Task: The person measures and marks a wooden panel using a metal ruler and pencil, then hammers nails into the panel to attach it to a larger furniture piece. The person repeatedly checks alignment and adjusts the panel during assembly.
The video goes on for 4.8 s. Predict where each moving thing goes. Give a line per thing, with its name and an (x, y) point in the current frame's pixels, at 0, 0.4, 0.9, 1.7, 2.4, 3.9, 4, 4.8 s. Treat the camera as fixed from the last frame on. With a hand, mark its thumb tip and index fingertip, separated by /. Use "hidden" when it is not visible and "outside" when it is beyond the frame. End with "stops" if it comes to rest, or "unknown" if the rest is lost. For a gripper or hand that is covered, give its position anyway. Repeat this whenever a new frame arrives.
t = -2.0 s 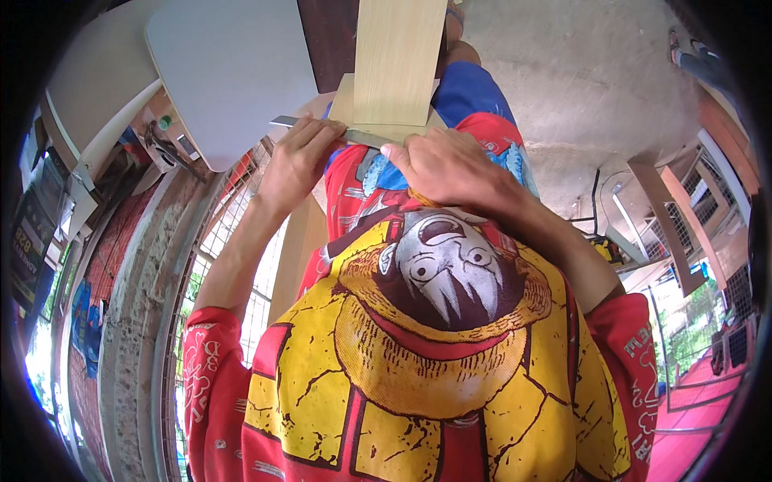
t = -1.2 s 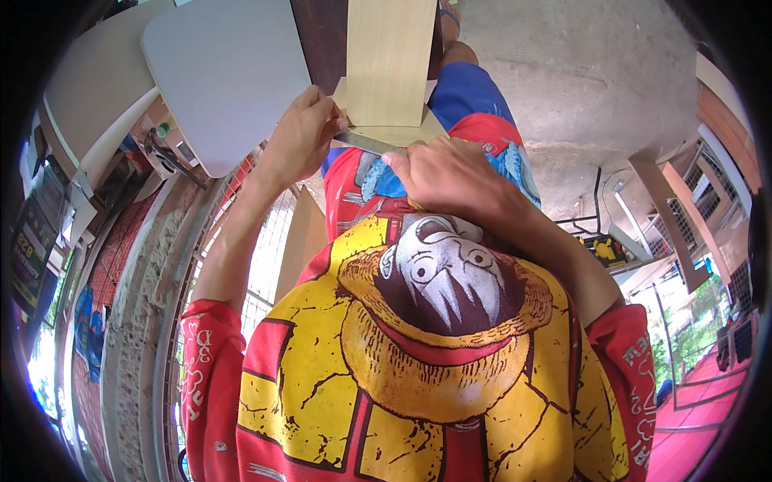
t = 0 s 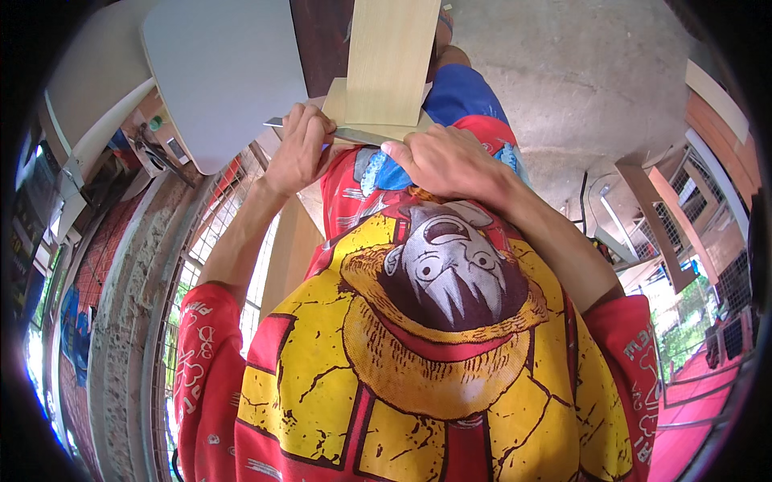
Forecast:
flat metal ruler-like blade with dark grip: (359, 136) (364, 128) (368, 134) (367, 70) (413, 54) (313, 176) (310, 179) (308, 203)
left hand: (342, 143)/(329, 126) (325, 128)/(325, 121) (336, 109)/(330, 108) (353, 120)/(349, 119) (357, 116)/(347, 112) (236, 188)/(265, 159) (236, 187)/(266, 160) (230, 201)/(252, 178)
right hand: (386, 146)/(426, 166) (379, 125)/(406, 139) (395, 141)/(416, 155) (415, 88)/(422, 123) (476, 127)/(478, 122) (362, 194)/(397, 199) (360, 197)/(397, 202) (350, 224)/(387, 222)

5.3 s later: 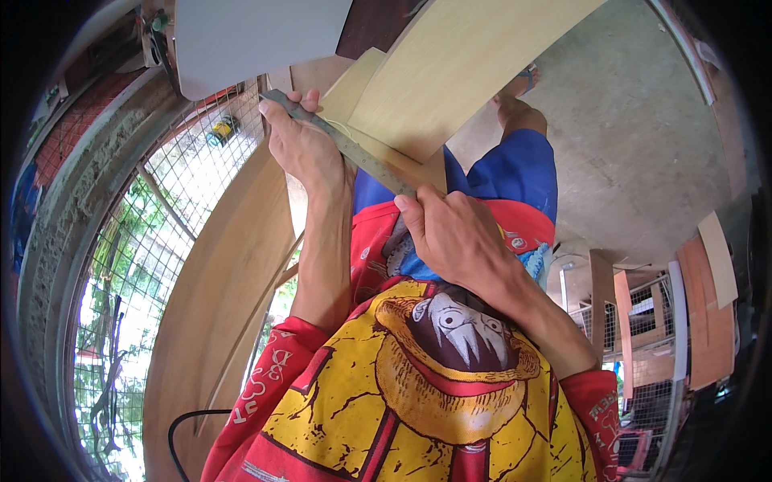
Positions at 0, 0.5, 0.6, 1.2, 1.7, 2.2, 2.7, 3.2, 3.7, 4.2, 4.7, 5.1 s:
flat metal ruler-like blade with dark grip: (355, 152) (454, 136) (490, 95) (535, 172) (539, 125) (543, 153) (534, 166) (522, 181) (444, 194) (424, 191) stops
left hand: (261, 105)/(298, 97) (298, 87)/(311, 73) (335, 94)/(339, 78) (371, 134)/(374, 125) (371, 131)/(383, 120) (384, 107)/(394, 104) (386, 98)/(397, 100) (379, 101)/(382, 97) (373, 105)/(381, 102) (383, 101)/(387, 94) (374, 127)/(376, 89) (351, 147)/(369, 132)
right hand: (399, 196)/(428, 214) (478, 175)/(483, 181) (534, 176)/(526, 182) (535, 225)/(539, 198) (523, 189)/(532, 166) (527, 189)/(525, 197) (519, 202)/(517, 210) (521, 228)/(519, 225) (468, 229)/(467, 201) (467, 244)/(463, 203) (464, 233)/(458, 199) (467, 236)/(457, 202)

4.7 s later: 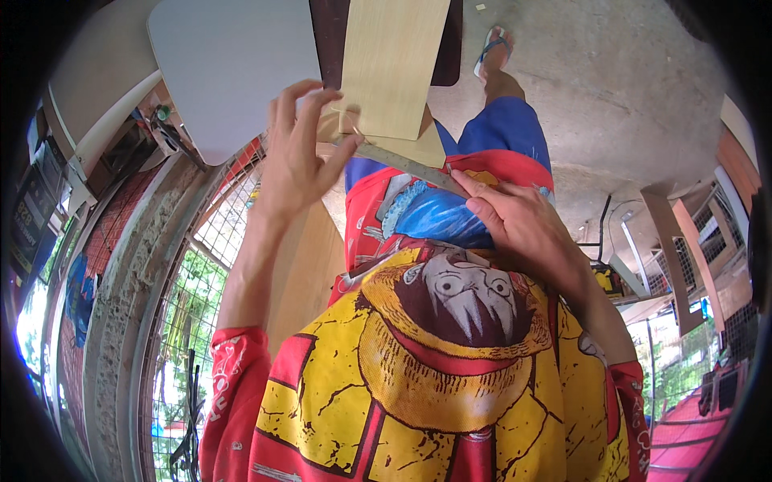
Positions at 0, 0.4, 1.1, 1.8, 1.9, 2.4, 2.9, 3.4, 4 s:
flat metal ruler-like blade with dark grip: (422, 172) (420, 174) (425, 166) (426, 165) (429, 169) (434, 164) (426, 156) (436, 159) (436, 163)
left hand: (357, 138)/(344, 107) (354, 163)/(359, 144) (354, 158)/(360, 141) (357, 155)/(359, 135) (358, 158)/(359, 138) (365, 156)/(371, 136) (359, 155)/(365, 135) (372, 155)/(377, 134) (378, 159)/(376, 138)
right hand: (470, 201)/(459, 173) (471, 202)/(457, 175) (468, 185)/(457, 166) (468, 186)/(458, 164) (468, 187)/(457, 165) (472, 181)/(461, 164) (465, 176)/(455, 159) (478, 178)/(462, 161) (481, 183)/(467, 161)

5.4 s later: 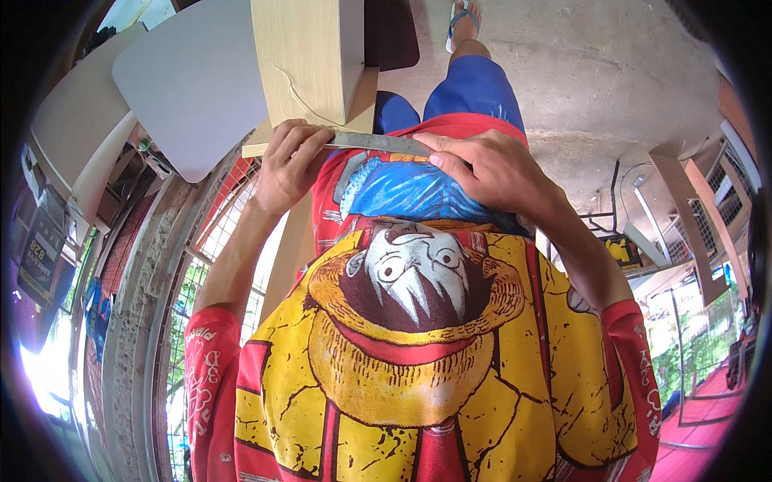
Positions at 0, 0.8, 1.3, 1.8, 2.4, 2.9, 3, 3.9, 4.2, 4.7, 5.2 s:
flat metal ruler-like blade with dark grip: (398, 145) (400, 155) (395, 168) (350, 170) (372, 194) (448, 125) (447, 143) (199, 189) (249, 208) (229, 189) (206, 191)
left hand: (330, 152)/(329, 127) (331, 157)/(330, 125) (350, 137)/(343, 128) (271, 130)/(269, 126) (277, 116)/(277, 111) (237, 197)/(220, 190) (248, 138)/(236, 142) (203, 245)/(205, 230) (240, 236)/(238, 234) (215, 214)/(221, 185) (188, 214)/(198, 190)
right hand: (437, 153)/(424, 136) (445, 169)/(427, 143) (439, 180)/(418, 154) (385, 177)/(363, 153) (419, 208)/(409, 176) (462, 181)/(471, 164) (449, 180)/(460, 156) (286, 193)/(269, 174) (301, 158)/(251, 144) (292, 145)/(269, 137) (271, 159)/(259, 145)

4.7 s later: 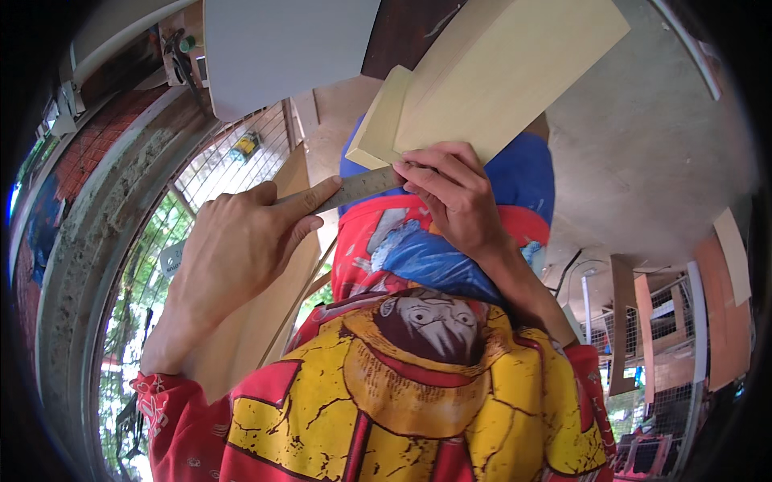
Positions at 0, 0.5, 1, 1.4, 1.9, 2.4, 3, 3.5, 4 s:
flat metal ruler-like blade with dark grip: (332, 195) (307, 186) (304, 197) (300, 191) (299, 192) (296, 179) (298, 182) (297, 173) (298, 184)
left hand: (316, 224)/(325, 186) (284, 210)/(292, 176) (286, 217)/(296, 188) (280, 213)/(291, 182) (277, 212)/(289, 183) (274, 193)/(288, 167) (274, 196)/(287, 173) (273, 183)/(288, 166) (276, 200)/(285, 180)
right hand: (415, 186)/(399, 165) (391, 188)/(385, 166) (400, 202)/(400, 182) (396, 200)/(393, 179) (394, 196)/(391, 175) (389, 193)/(390, 177) (389, 190)/(393, 179) stops

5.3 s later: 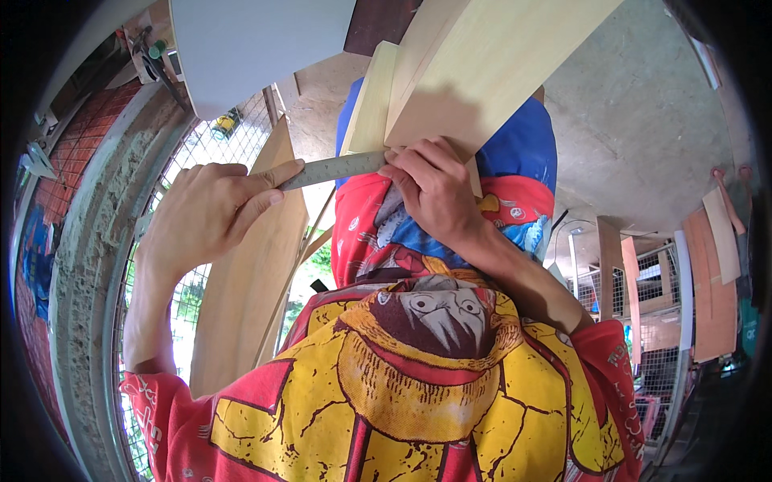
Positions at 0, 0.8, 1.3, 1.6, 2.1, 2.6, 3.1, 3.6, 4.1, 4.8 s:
flat metal ruler-like blade with dark grip: (299, 176) (230, 161) (309, 134) (301, 113) (353, 74) (270, 147) (555, 189) (545, 213) (559, 159) (565, 96)
light wooden drawer with front panel: (476, 66) (476, 66) (476, 66) (476, 66) (476, 66) (476, 66) (476, 66) outside outside outside
left hand: (277, 195)/(287, 170) (207, 208)/(214, 166) (301, 172)/(297, 142) (298, 142)/(297, 117) (359, 117)/(343, 106) (293, 182)/(285, 176) (445, 159)/(450, 127) (454, 66)/(445, 61) (411, 35)/(395, 32) (346, 42)/(337, 42)
right hand: (384, 170)/(393, 162) (423, 132)/(428, 116) (369, 119)/(377, 116) (371, 40)/(393, 37) (401, 123)/(391, 97) (371, 100)/(376, 85) (588, 187)/(555, 165) (539, 226)/(537, 225) (547, 168)/(549, 177) (554, 114)/(566, 119)

